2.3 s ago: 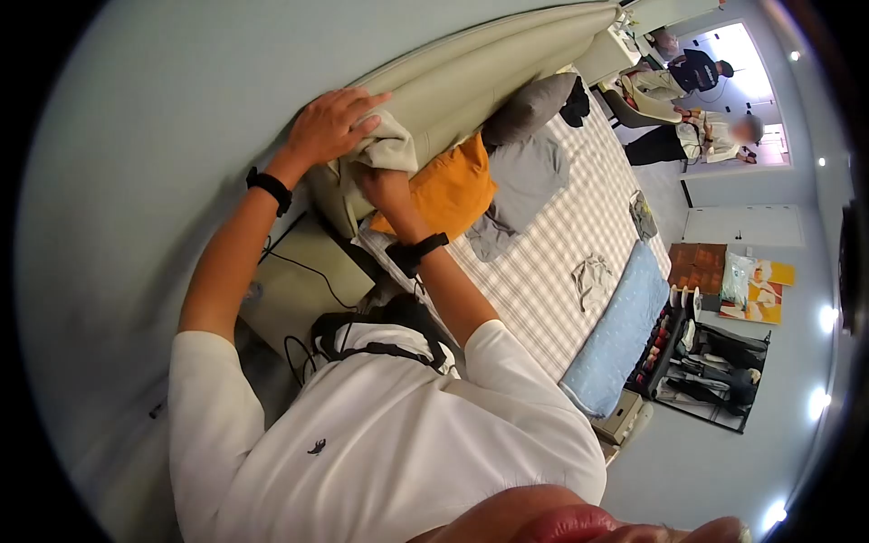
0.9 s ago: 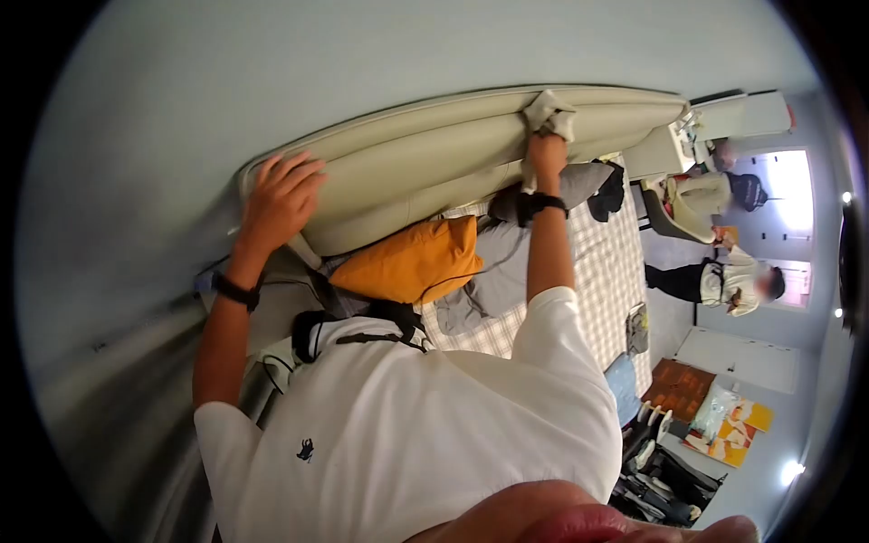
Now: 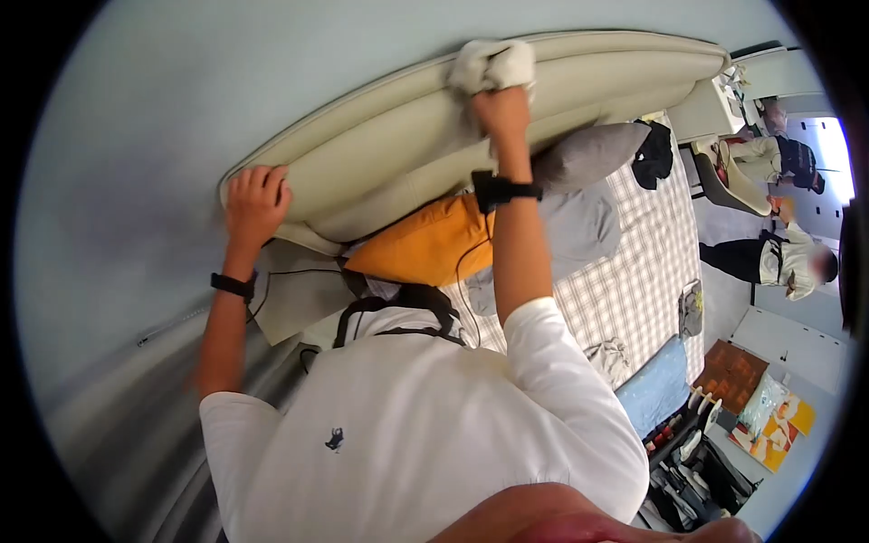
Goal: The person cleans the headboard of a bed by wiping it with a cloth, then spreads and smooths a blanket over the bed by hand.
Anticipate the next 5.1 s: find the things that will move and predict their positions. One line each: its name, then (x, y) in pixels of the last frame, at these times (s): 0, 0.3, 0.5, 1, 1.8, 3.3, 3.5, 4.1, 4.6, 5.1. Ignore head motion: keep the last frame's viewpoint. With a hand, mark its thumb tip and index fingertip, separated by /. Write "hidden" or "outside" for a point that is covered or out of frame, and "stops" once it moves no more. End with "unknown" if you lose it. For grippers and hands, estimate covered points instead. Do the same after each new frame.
beige cleaning cloth: (492, 68) (321, 147) (323, 161) (348, 146) (560, 45) (442, 155) (424, 251) (366, 204) (336, 220) (352, 219)
left hand: (279, 187)/(280, 173) (278, 187)/(274, 175) (278, 187)/(271, 179) (304, 205)/(302, 177) (420, 130)/(422, 94) (420, 196)/(432, 158) (408, 257)/(418, 234) (349, 218)/(350, 205) (344, 258)/(344, 249) (349, 266)/(351, 241)
right hand: (480, 89)/(486, 75) (336, 178)/(340, 157) (358, 175)/(349, 149) (326, 186)/(310, 165) (571, 52)/(587, 30) (423, 196)/(415, 174) (428, 270)/(418, 255) (379, 263)/(380, 241) (348, 260)/(353, 226) (344, 220)/(356, 196)

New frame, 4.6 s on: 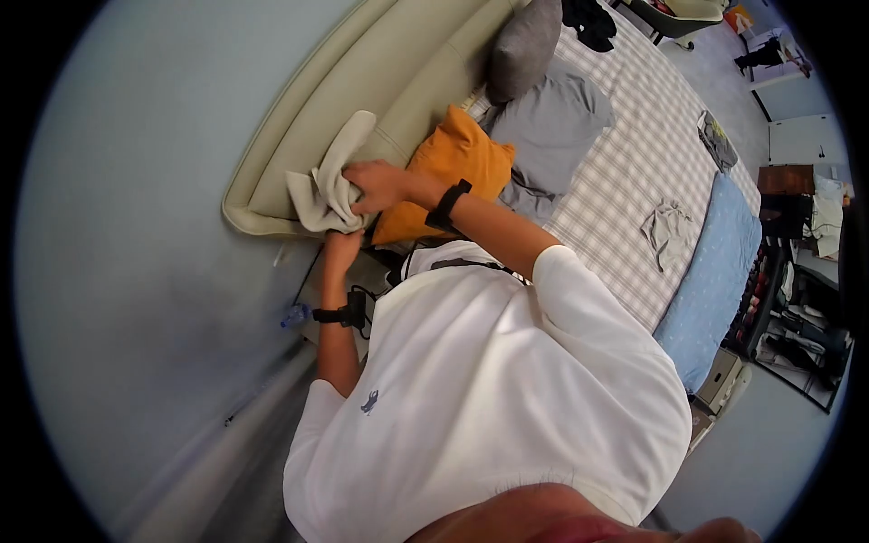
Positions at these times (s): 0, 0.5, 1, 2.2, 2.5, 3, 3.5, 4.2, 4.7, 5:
beige cleaning cloth: (330, 187) (335, 166) (358, 165) (356, 192) (351, 209) (333, 217) (365, 66) (387, 41) outside outside
left hand: (357, 222)/(355, 217) (348, 199)/(341, 181) (292, 167)/(290, 147) (289, 165)/(287, 145) (288, 159)/(284, 147) (288, 159)/(283, 146) (289, 157)/(286, 144) (290, 155)/(287, 142) (340, 56)/(339, 42) (342, 57)/(339, 43)
right hand: (353, 207)/(344, 179) (329, 173)/(333, 154) (366, 160)/(360, 138) (357, 186)/(353, 176) (346, 200)/(342, 189) (332, 202)/(327, 192) (391, 35)/(404, 24) (377, 31)/(389, 14) outside outside

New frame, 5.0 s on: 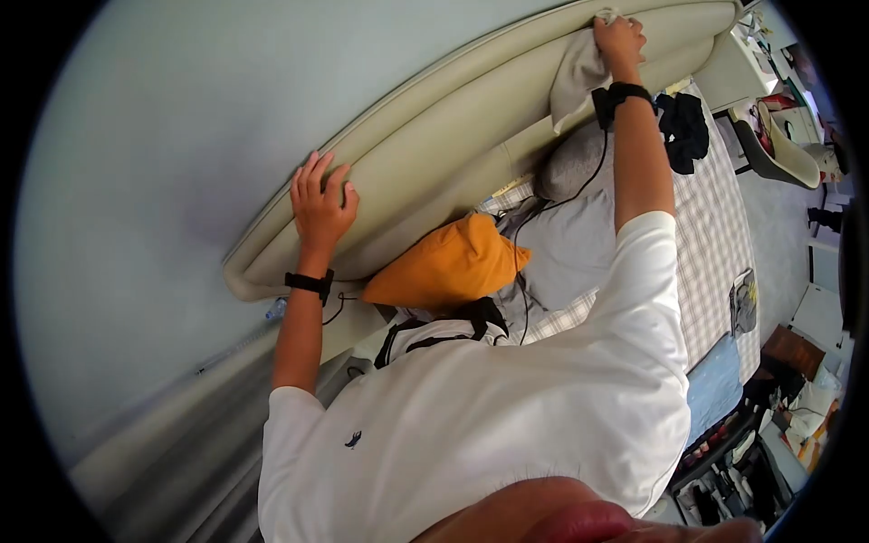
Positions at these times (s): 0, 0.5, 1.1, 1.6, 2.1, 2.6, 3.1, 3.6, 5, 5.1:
beige cleaning cloth: (580, 71) (603, 60) (479, 130) (524, 150) (483, 187) (451, 194) (463, 200) (474, 202) (370, 287) (382, 284)
left hand: (345, 183)/(345, 167) (341, 183)/(342, 166) (340, 187)/(342, 172) (344, 183)/(345, 169) (344, 188)/(343, 182) (345, 182)/(342, 177) (343, 184)/(339, 180) (344, 184)/(342, 180) (333, 195)/(328, 188) (338, 222)/(329, 211)
right hand: (597, 19)/(625, 18) (624, 17)/(629, 14) (482, 143)/(481, 108) (554, 117)/(558, 108) (482, 187)/(487, 168) (451, 203)/(449, 184) (438, 203)/(438, 189) (475, 194)/(471, 173) (368, 290)/(358, 268) (379, 274)/(383, 252)

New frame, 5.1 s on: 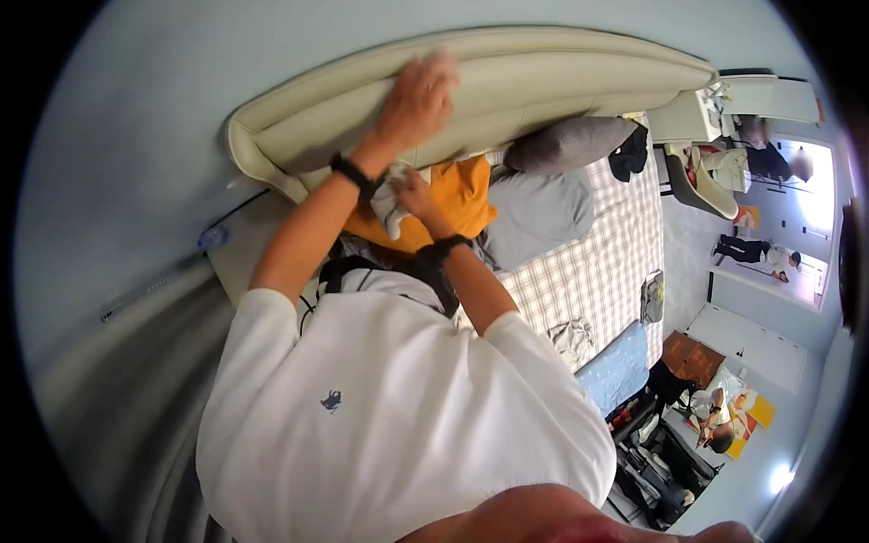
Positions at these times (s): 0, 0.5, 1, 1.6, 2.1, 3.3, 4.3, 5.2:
beige cleaning cloth: (391, 200) (393, 202) (314, 201) (325, 194) (332, 198) (513, 146) (510, 134) (589, 71)
left hand: (449, 97)/(454, 81) (385, 226)/(390, 200) (317, 217)/(332, 212) (323, 201)/(343, 201) (324, 206)/(344, 202) (560, 79)/(573, 63) (558, 80)/(571, 58) (557, 76)/(570, 54)
right hand: (393, 187)/(399, 167) (416, 174)/(423, 163) (329, 193)/(342, 166) (337, 188)/(342, 161) (349, 187)/(361, 157) (527, 129)/(529, 116) (530, 112)/(535, 98) (586, 71)/(598, 60)

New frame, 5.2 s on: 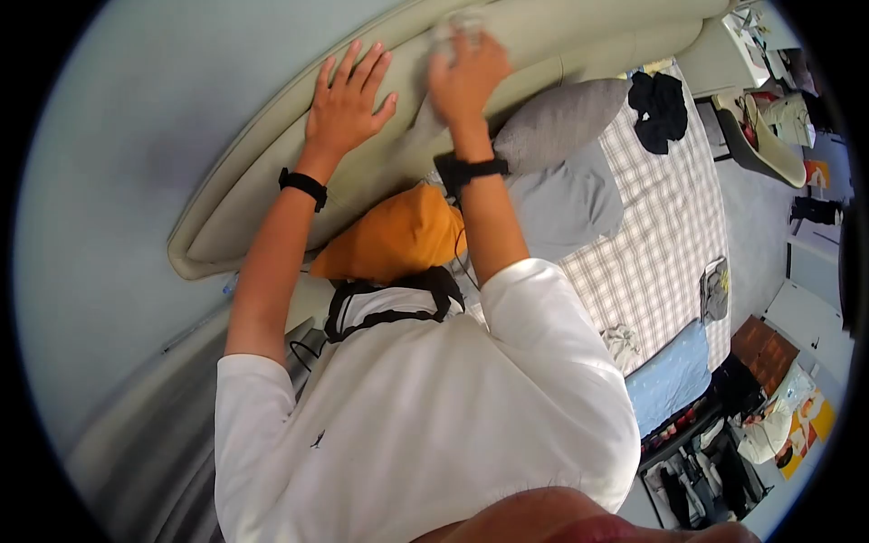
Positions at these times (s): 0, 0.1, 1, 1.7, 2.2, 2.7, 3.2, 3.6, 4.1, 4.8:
beige cleaning cloth: (448, 54) (422, 48) (591, 36) (387, 155) (277, 257) (264, 299) (247, 240) (279, 265) (395, 414) (408, 527)
left hand: (392, 93)/(390, 55) (390, 92)/(388, 53) (390, 100)/(396, 65) (374, 116)/(374, 87) (272, 292)/(278, 249) (247, 318)/(241, 304) (237, 266)/(212, 244) (281, 279)/(269, 257) (388, 415)/(396, 404) outside/(404, 542)
right hand: (443, 56)/(457, 30) (412, 69)/(409, 43) outside (391, 107)/(386, 68) (251, 221)/(276, 170) (269, 275)/(285, 242) (252, 259)/(261, 234) (283, 304)/(289, 288) (403, 420)/(417, 414) (411, 512)/(427, 520)

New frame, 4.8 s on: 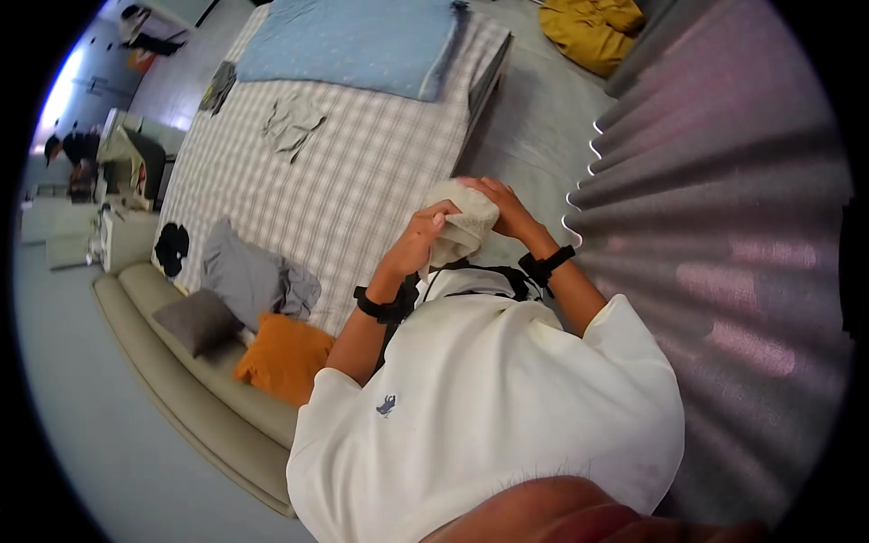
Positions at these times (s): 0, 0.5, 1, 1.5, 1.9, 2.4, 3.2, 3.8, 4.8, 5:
beige cleaning cloth: (460, 221) (505, 130) (526, 77) outside outside outside (407, 24) (410, 57) (364, 77) (379, 68)
left hand: (452, 217)/(460, 224) (391, 11)/(410, 31) outside (545, 9)/outside outside outside (415, 17)/(411, 23) (422, 61)/(423, 63) (374, 78)/(374, 82) (383, 70)/(385, 71)
right hand: (471, 215)/(468, 177) (537, 127)/(533, 133) (551, 83)/(545, 82) outside outside outside outside/(420, 2) (422, 26)/(413, 26) stops

